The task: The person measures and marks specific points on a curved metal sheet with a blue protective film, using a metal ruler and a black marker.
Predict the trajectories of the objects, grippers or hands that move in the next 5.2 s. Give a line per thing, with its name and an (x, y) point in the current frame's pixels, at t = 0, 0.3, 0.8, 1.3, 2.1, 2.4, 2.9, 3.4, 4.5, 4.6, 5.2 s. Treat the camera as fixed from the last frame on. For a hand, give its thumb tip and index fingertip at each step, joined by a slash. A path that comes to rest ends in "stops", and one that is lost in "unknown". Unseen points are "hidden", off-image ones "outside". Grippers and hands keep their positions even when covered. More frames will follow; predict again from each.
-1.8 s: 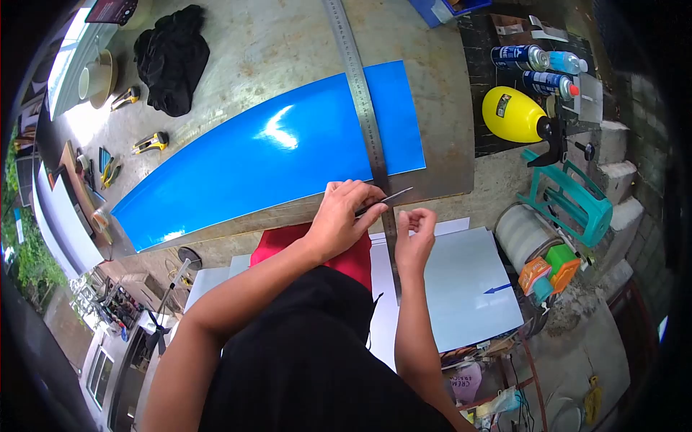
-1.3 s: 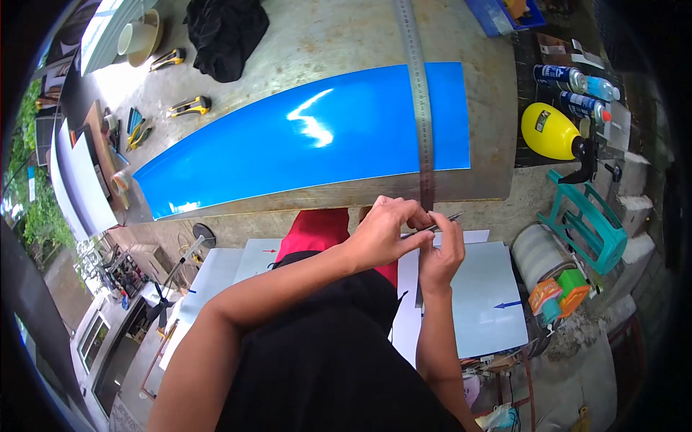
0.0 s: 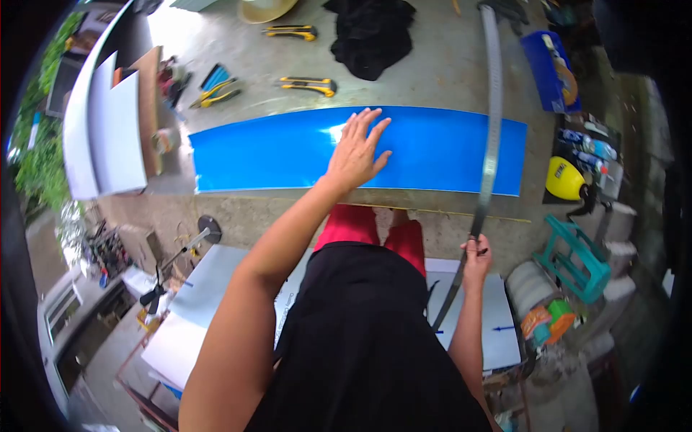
long steel ruler: (492, 157) (450, 157) (427, 162) stops
slim black pen-like marking tool: (482, 252) (443, 256) (428, 242) (429, 241) (428, 241) (431, 233) (436, 228) stops
left hand: (388, 151)/(388, 118) (399, 155)/(406, 119) (425, 161)/(433, 122) stops
right hand: (470, 239)/(468, 239) (432, 242)/(429, 243) (419, 231)/(417, 229) (420, 229)/(419, 224) (422, 227)/(419, 227) (423, 219)/(421, 220) (424, 212)/(418, 217) (423, 215)/(419, 219) stops

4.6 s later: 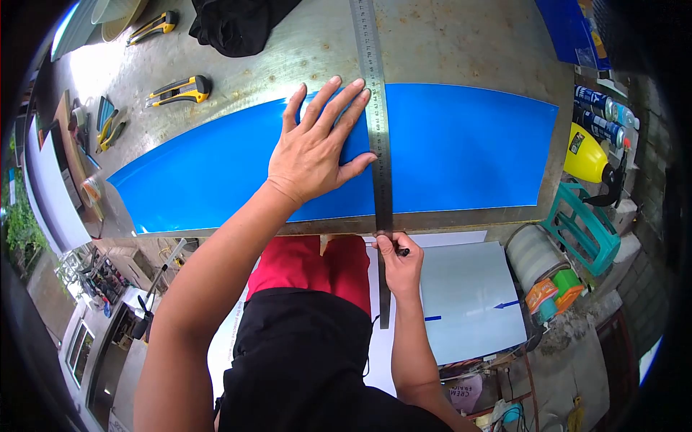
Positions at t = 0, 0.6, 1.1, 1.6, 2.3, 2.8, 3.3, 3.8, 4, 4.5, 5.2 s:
slim black pen-like marking tool: (402, 251) (403, 252) (402, 252) (403, 252) (402, 253) (403, 252) (403, 252) (406, 255) (449, 276) (443, 176) (432, 151)

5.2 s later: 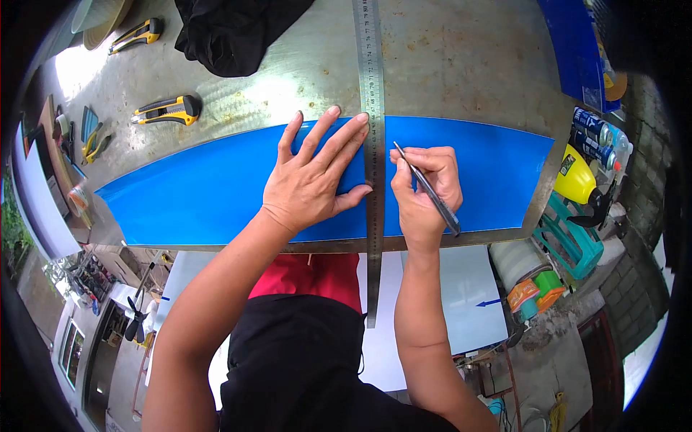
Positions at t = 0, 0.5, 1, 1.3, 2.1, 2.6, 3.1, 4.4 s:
right hand: (396, 160)/(408, 158) (392, 154)/(408, 158) (393, 149)/(406, 153) stops

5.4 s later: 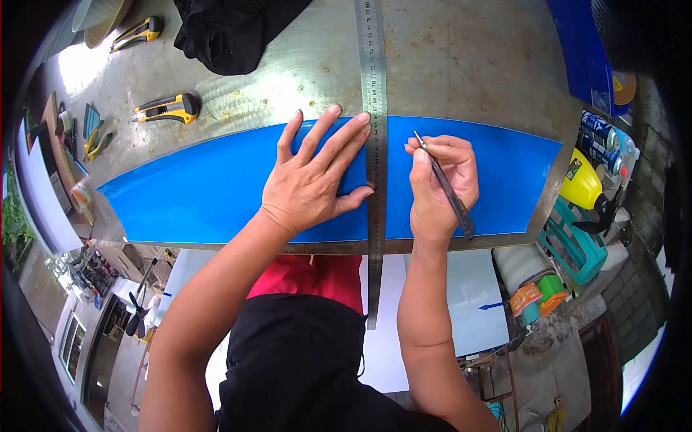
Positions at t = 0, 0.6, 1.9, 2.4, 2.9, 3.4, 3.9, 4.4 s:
slim black pen-like marking tool: (444, 185) (433, 174) (426, 171) (425, 171) (423, 172) (423, 173) (426, 172) (472, 267)
right hand: (416, 149)/(432, 148) (396, 141)/(411, 143) (392, 138)/(409, 141) (391, 138)/(407, 139) (394, 138)/(407, 140) (388, 139)/(406, 141) (393, 137)/(409, 141) (458, 240)/(466, 235)

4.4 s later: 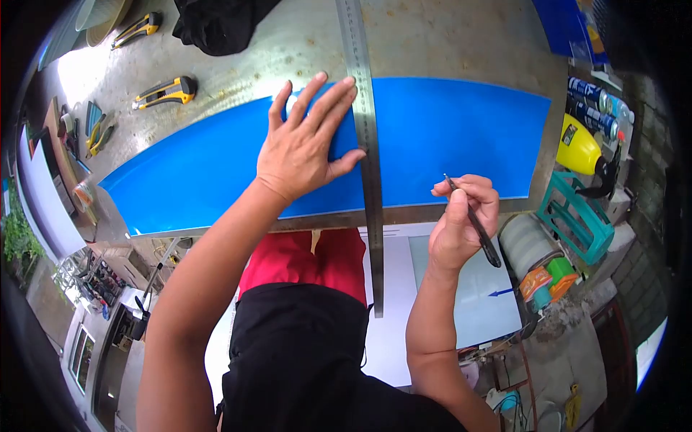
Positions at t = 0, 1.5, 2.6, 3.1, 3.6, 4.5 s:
slim black pen-like marking tool: (474, 220) (392, 261) (390, 258) (394, 256) stops
right hand: (456, 194)/(463, 187) (374, 232)/(371, 232) stops

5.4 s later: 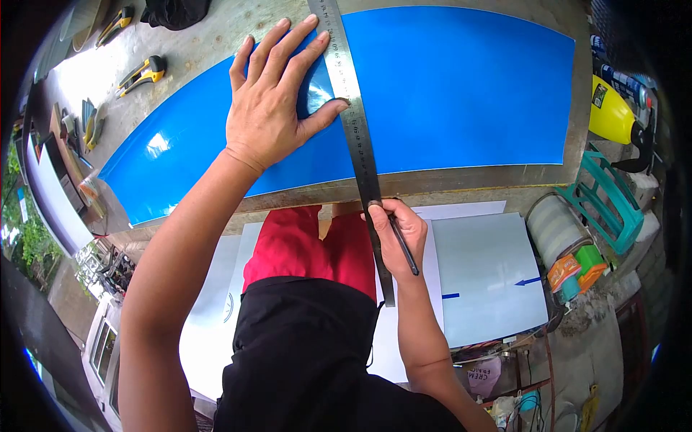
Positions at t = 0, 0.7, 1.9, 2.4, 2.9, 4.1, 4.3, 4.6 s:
slim black pen-like marking tool: (402, 244) (403, 243) (404, 241) (412, 242) (412, 239) (418, 206) stops
right hand: (368, 208)/(367, 205) (371, 206)/(368, 205) (372, 205)/(369, 204) (395, 209)/(388, 205) (383, 204)/(396, 202) (383, 175)/(394, 179) stops

